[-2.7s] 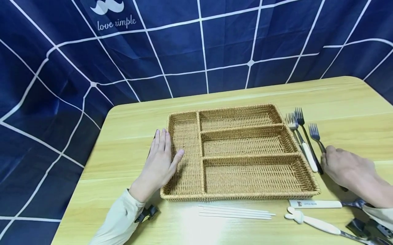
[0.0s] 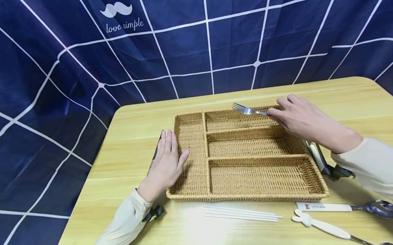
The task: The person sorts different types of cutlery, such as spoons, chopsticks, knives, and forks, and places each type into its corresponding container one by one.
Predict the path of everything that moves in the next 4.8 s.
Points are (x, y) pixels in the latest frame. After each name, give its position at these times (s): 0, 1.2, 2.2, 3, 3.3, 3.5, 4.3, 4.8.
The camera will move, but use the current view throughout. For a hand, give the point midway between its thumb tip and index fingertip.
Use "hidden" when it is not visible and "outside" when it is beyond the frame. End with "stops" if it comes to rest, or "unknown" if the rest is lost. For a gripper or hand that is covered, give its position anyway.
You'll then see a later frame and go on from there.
silver fork with dark handle: (265, 114) (254, 116) (237, 120) (240, 127) stops
right hand: (280, 117) (275, 117) (252, 121) (256, 115) (268, 100) (279, 95) (321, 142) unknown

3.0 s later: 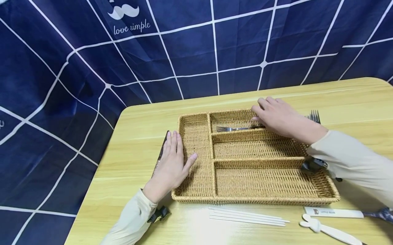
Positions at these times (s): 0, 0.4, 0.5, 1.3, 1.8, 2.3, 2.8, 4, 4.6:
silver fork with white handle: (321, 149) (321, 149) (321, 149) (321, 149) (324, 145) (327, 142) (320, 124) (257, 111) (242, 117)
right hand: (262, 117) (275, 101) (286, 95) (331, 145) unknown

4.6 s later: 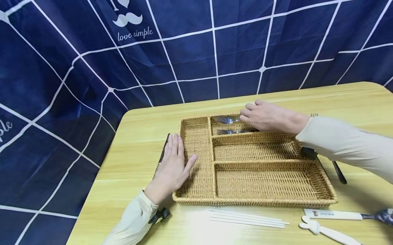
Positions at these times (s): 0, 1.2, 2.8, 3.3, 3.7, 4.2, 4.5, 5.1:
silver fork with white handle: (242, 120) (248, 128) stops
all-black fork: (335, 163) (335, 163) hidden hidden hidden (327, 135) (325, 127) (298, 112)
right hand: (256, 119) (262, 109) unknown

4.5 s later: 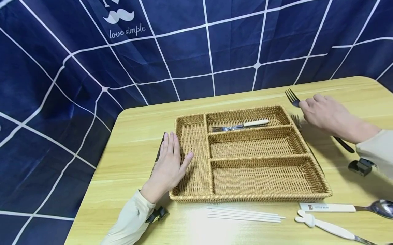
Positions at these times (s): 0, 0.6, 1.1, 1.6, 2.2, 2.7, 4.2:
all-black fork: (319, 122) (292, 107) (260, 110) (245, 116) (239, 122) (245, 123) (245, 123)
right hand: (316, 111) (288, 100) (261, 105) (243, 115) (242, 120) (244, 117) (311, 141)

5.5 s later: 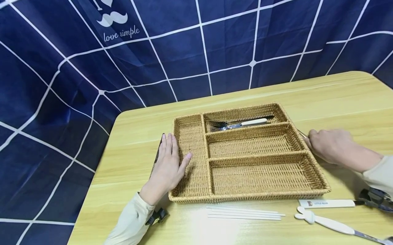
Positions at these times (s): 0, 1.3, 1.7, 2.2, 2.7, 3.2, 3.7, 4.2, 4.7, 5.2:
gold fork: hidden (280, 107) (253, 111) (243, 119) (241, 122) (240, 123) hidden hidden hidden hidden

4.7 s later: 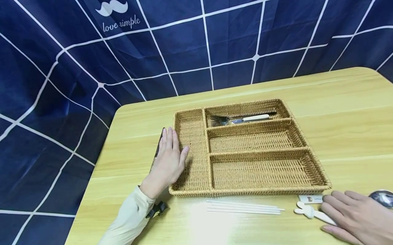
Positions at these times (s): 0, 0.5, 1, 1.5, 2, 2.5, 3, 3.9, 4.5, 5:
spoon with white bunny handle: (344, 226) (342, 225) (338, 212) (316, 182) (292, 157) (266, 139) (251, 134) (242, 140) stops
right hand: (335, 224) (337, 224) (339, 210) (314, 181) (293, 158) (266, 140) (248, 135) (241, 142) (246, 137) (308, 131)

